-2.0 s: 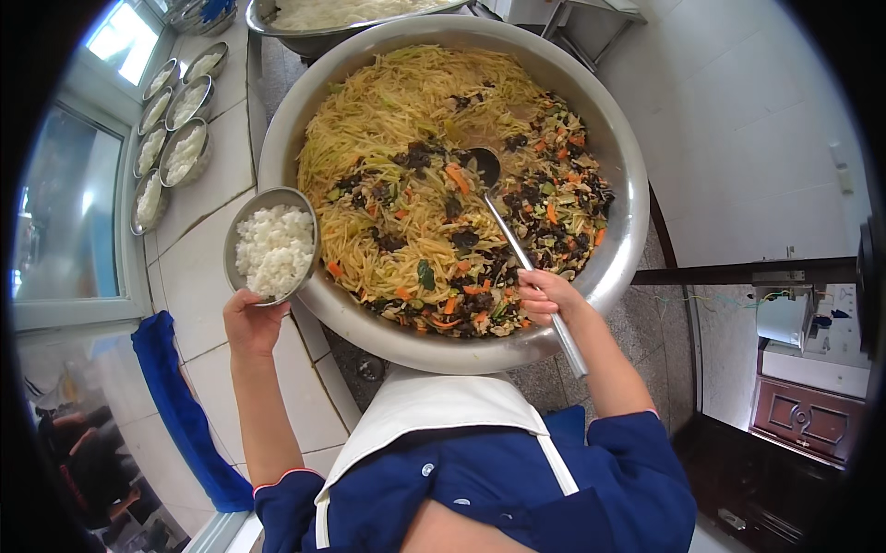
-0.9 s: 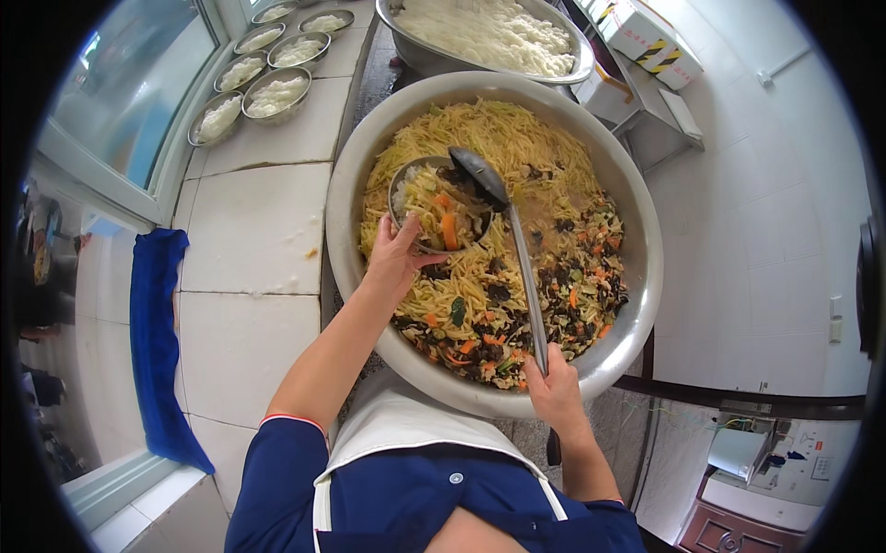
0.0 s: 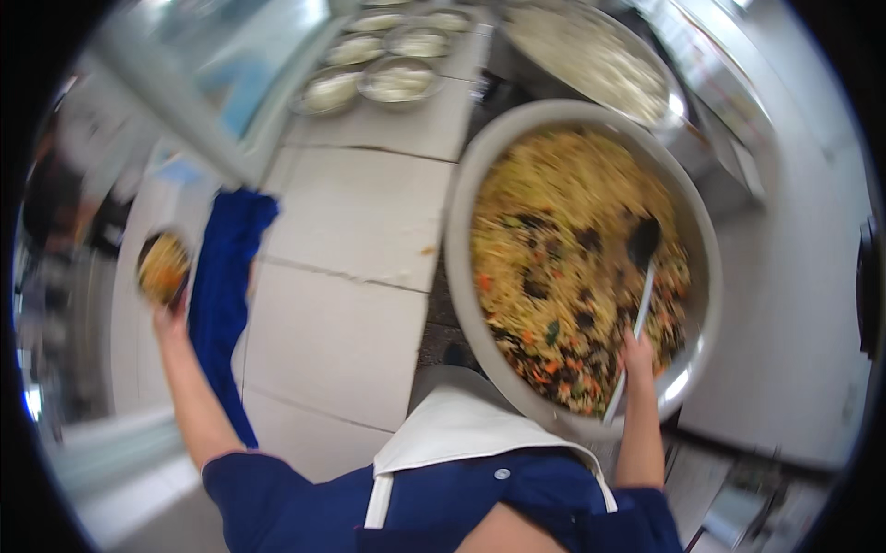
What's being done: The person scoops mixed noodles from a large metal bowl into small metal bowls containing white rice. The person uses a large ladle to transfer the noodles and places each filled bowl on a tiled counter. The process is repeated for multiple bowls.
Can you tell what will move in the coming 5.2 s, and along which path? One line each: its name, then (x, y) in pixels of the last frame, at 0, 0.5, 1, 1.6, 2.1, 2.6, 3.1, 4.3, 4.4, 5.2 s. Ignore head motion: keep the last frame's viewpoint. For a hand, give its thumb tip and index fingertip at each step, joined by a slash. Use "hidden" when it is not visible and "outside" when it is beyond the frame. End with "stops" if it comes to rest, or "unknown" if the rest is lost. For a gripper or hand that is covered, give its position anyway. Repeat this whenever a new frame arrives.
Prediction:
long metal ladle: (641, 312) (645, 299) (681, 301) (683, 346) (665, 315) (647, 349) (671, 365) (662, 309) (658, 314) (627, 342)
small metal rice bowl: (163, 268) (181, 275) (192, 279) (192, 279) (192, 279) hidden hidden hidden hidden hidden
small metal rice bowl: (399, 82) (399, 82) (399, 82) (423, 81) (419, 93) (479, 176) (620, 265) (604, 240) (582, 232) (163, 283)
left hand: (148, 286)/(161, 272) (171, 265)/(175, 267) (420, 137)/(402, 140) (421, 98)/(407, 108) (416, 125)/(412, 114) (439, 207)/(453, 182) (581, 256)/(575, 253) (537, 219)/(554, 224) (501, 213)/(527, 218) (149, 300)/(162, 292)
right hand: (627, 329)/(627, 338) (649, 338)/(651, 336) (673, 316)/(672, 319) (683, 395)/(686, 392) (653, 338)/(651, 344) (641, 358)/(649, 378) (662, 383)/(666, 401) (638, 365)/(641, 373) (636, 361)/(639, 369) (614, 359)/(617, 371)

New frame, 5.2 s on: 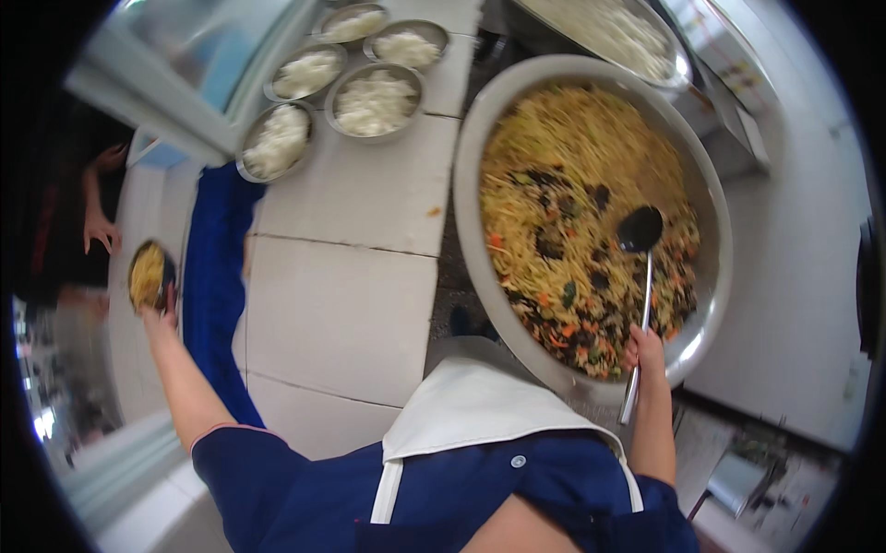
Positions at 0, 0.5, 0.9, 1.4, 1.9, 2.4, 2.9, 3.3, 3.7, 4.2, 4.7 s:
long metal ladle: (647, 307) (674, 330) (682, 300) (651, 301) (671, 322) (681, 305) (700, 293) (674, 268) (692, 280) (676, 306) (686, 302)
small metal rice bowl: (151, 278) (177, 259) (124, 277) hidden hidden hidden hidden hidden hidden hidden hidden
small metal rice bowl: (375, 101) (375, 101) (375, 101) (380, 98) (513, 155) (593, 204) (576, 182) (574, 220) (558, 195) (547, 191) (587, 205)
left hand: (139, 298)/(152, 287) (182, 251)/(169, 264) (366, 121)/(360, 135) (401, 128)/(399, 115) (537, 186)/(547, 172) (614, 204)/(591, 206) (596, 193)/(583, 178) (595, 190)/(591, 202) (573, 178)/(579, 188) (565, 177)/(573, 187) (598, 203)/(583, 208)
right hand: (633, 324)/(636, 337) (662, 339)/(664, 348) (667, 315)/(670, 323) (641, 310)/(646, 322) (667, 340)/(672, 353) (668, 354)/(669, 362) (679, 330)/(679, 339) (668, 321)/(669, 328) (679, 317)/(680, 324) (670, 318)/(677, 337) (673, 371)/(672, 376)

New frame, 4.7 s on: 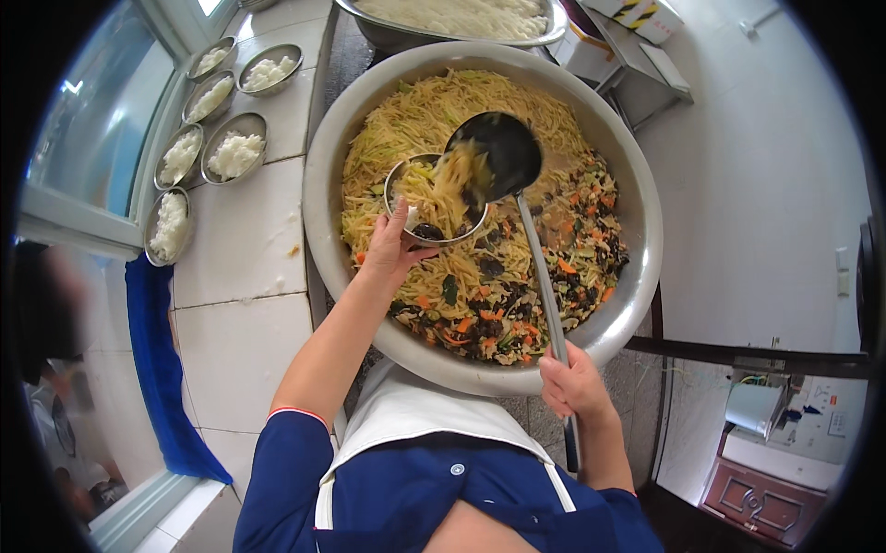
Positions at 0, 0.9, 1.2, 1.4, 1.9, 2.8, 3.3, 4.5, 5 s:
long metal ladle: (541, 274) (560, 346) (529, 336) (539, 318) (445, 270) (594, 290) (643, 335) (527, 312) (524, 282)
small metal rice bowl: (435, 199) (100, 380) hidden hidden hidden hidden hidden hidden hidden
left hand: (404, 201)/(408, 208) (96, 397)/(103, 387) (102, 372)/(107, 369) (109, 373)/(107, 381) (436, 234)/(441, 245) (568, 262)/(563, 268) (657, 325)/(658, 335) (531, 298)/(536, 311) (512, 249)/(514, 262)
right hand: (545, 360)/(548, 365) (550, 371)/(555, 390) (519, 365)/(529, 373) (527, 347)/(533, 360) (478, 335)/(485, 323) (636, 334)/(641, 338) (720, 377)/(729, 385) (595, 383)/(597, 398) (557, 335)/(564, 357)

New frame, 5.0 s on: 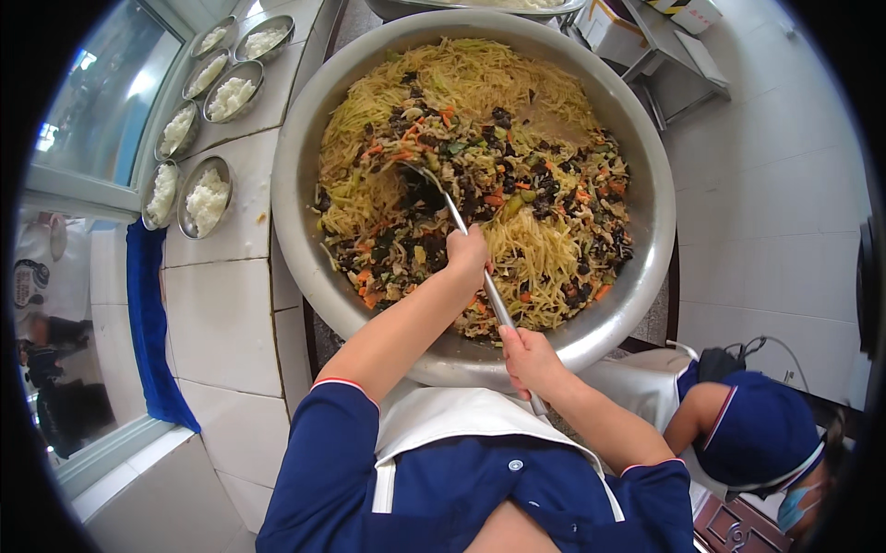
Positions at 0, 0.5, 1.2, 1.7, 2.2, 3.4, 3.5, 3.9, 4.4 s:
long metal ladle: (478, 263) (573, 168) (573, 206) (620, 241) (601, 245) (554, 218) (546, 221) (562, 260) (482, 245)
small metal rice bowl: (206, 198) (206, 198) (206, 198) (206, 198) (201, 235) (226, 189) (249, 181) (370, 156) (381, 127)
left hand: (474, 225)/(477, 239) (570, 151)/(558, 161) (505, 225)/(519, 194) (352, 232)/(352, 227) (194, 275)/(207, 267) (214, 238)/(228, 211) (232, 230)/(248, 203) (343, 197)/(370, 180) (387, 138)/(396, 140)
right hand: (502, 328)/(509, 356) (576, 228)/(574, 251) (571, 245)/(573, 271) (604, 321)/(592, 343) (593, 327)/(600, 332) (542, 254)/(536, 273) (540, 256)/(531, 276) (564, 307)/(552, 325) (481, 361)/(460, 388)

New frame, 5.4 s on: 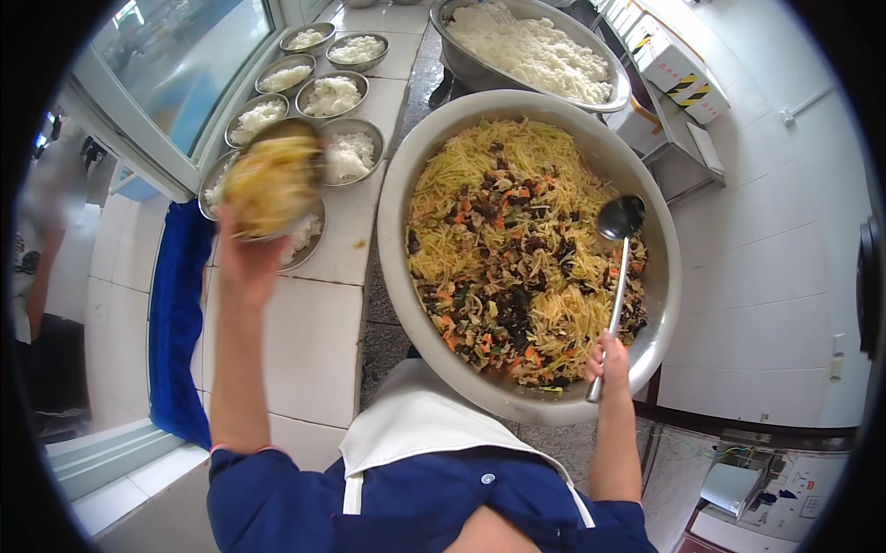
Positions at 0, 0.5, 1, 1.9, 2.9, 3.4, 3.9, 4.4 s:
long metal ladle: (617, 296) (615, 269) (616, 282) (613, 320) (576, 296) (625, 276) (590, 308) (573, 275)
small metal rice bowl: (273, 180) (133, 295) (142, 286) hidden hidden hidden hidden hidden
small metal rice bowl: (296, 235) (296, 235) (296, 235) (304, 213) (514, 202) (498, 184) (226, 206) (96, 263)
long yellow-green noodle strand: hidden hidden hidden hidden hidden hidden (272, 167) (161, 266)
left hand: (219, 205)/(250, 183) (115, 302)/(128, 297) (144, 292)/(137, 300) (294, 253)/(300, 233) (507, 206)/(489, 203) (473, 187)/(484, 184) (206, 234)/(225, 209) (58, 304)/(78, 277)
right hand: (606, 331)/(601, 343) (600, 294)/(601, 303) (606, 304)/(606, 315) (612, 353)/(612, 360) (574, 393)/(579, 397) (604, 361)/(604, 372) (585, 353)/(588, 369) (579, 347)/(570, 366)

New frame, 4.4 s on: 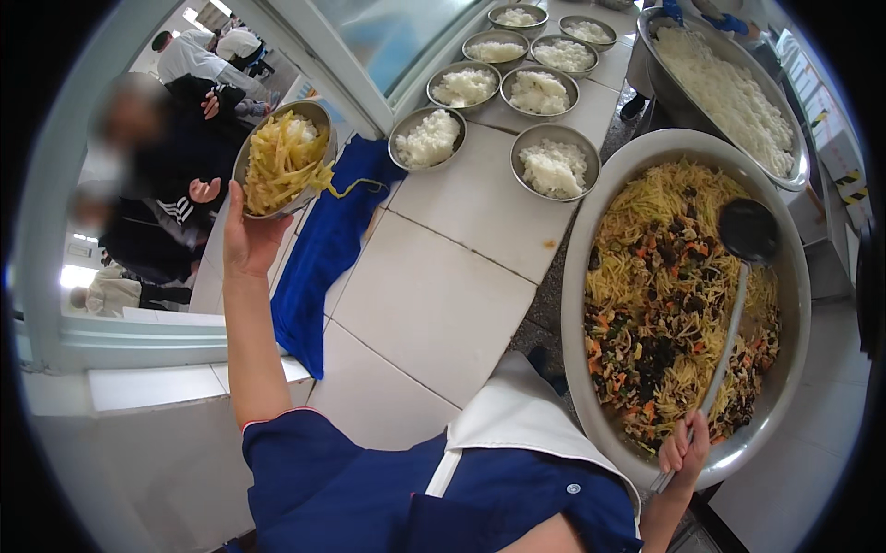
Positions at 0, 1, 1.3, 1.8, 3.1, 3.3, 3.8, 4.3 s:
long metal ladle: (728, 346) (684, 355) (687, 354) (711, 369) (743, 370) (740, 384) (722, 380) (740, 394)
small metal rice bowl: (285, 159) (277, 232) (276, 228) (244, 107) hidden hidden hidden hidden
small metal rice bowl: (426, 138) (426, 138) (426, 138) (426, 138) (439, 133) (437, 140) (603, 178) (663, 251)
long yellow-green noodle strand: (357, 185) (349, 191) (349, 191) (357, 186) (449, 227) stops
left hand: (231, 182)/(264, 166) (254, 247)/(269, 242) (263, 241)/(254, 263) (329, 183)/(325, 186) (447, 156)/(450, 149) (454, 165)/(456, 149) (610, 212)/(622, 197) (671, 261)/(664, 250)
right hand: (705, 411)/(691, 425) (676, 408)/(661, 408) (676, 405)/(664, 415) (693, 401)/(682, 414) (724, 390)/(719, 402) (719, 413)/(715, 426) (707, 409)/(701, 423) (723, 427)/(717, 436)

